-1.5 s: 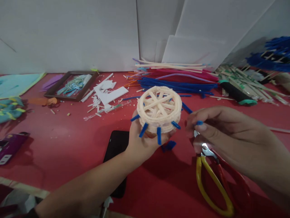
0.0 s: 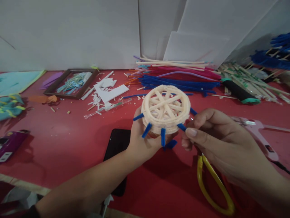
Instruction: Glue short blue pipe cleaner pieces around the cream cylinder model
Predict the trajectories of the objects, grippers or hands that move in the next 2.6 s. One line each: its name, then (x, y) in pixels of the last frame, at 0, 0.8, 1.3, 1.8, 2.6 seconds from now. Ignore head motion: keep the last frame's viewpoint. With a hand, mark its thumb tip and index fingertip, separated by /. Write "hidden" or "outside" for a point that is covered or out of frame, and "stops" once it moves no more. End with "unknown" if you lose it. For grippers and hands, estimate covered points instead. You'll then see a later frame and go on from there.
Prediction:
left hand: (187, 133)/(158, 95) (188, 135)/(162, 96) (188, 134)/(163, 93) (191, 137)/(161, 93) (188, 133)/(176, 120)
right hand: (186, 132)/(197, 130) (184, 131)/(195, 131) (187, 130)/(186, 143) (186, 132)/(188, 147) (181, 127)/(181, 128)

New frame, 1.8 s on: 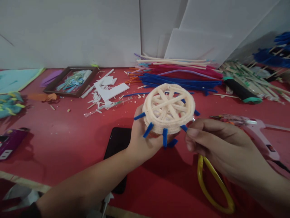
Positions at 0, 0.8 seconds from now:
short blue pipe cleaner piece: (184, 128) (182, 122)
left hand: (192, 135)/(162, 91) (190, 131)/(177, 119)
right hand: (187, 131)/(189, 145) (182, 126)/(182, 126)

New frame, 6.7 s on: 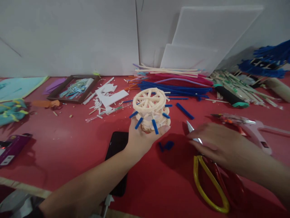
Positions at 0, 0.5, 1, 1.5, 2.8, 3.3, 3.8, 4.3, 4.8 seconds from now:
cream pipe cleaner cylinder model: (150, 109) (150, 109) (153, 110) (159, 112) (163, 114) (163, 114) (162, 114) (163, 115) (165, 117)
short blue pipe cleaner piece: (155, 127) (155, 127) (158, 130) (162, 136) (164, 138) (164, 138) (163, 140) (163, 140) (164, 144)
short blue pipe cleaner piece: (169, 145) (181, 137) (204, 123) (184, 122) (178, 127) (179, 128) (181, 130) (179, 130) (180, 134)
left hand: (170, 124)/(158, 114) (172, 126)/(162, 115) (177, 130)/(155, 105) (181, 134)/(157, 103) (174, 135)/(155, 104) (182, 136)/(157, 103) (185, 139)/(158, 105) (186, 139)/(160, 103) (183, 144)/(160, 108)
right hand: (193, 138)/(187, 140) (172, 146)/(168, 150) (193, 127)/(191, 131) (180, 129)/(185, 128) (177, 131)/(181, 132) (179, 131)/(183, 133) (181, 127)/(180, 139) (177, 130)/(180, 144) (177, 135)/(186, 146)

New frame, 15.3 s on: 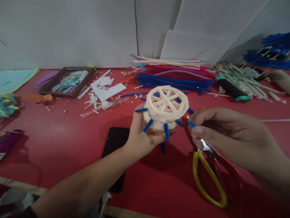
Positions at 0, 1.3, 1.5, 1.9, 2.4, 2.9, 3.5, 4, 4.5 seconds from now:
short blue pipe cleaner piece: (192, 124) (180, 123) (180, 123) (180, 123) (182, 125) (183, 125) (180, 122) (184, 127) (183, 127)
left hand: (180, 135)/(155, 109) (180, 136)/(156, 108) (180, 137)/(156, 108) (182, 136)/(157, 108) (183, 136)/(159, 106) (184, 136)/(160, 111) (182, 135)/(159, 109) (184, 137)/(159, 106) (185, 137)/(160, 103)
right hand: (189, 128)/(193, 132) (188, 127)/(183, 129) (188, 128)/(183, 131) (186, 128)/(182, 130) (189, 132)/(185, 129) (187, 133)/(173, 131) (193, 132)/(179, 133) (187, 127)/(189, 135) (182, 130)/(186, 143)

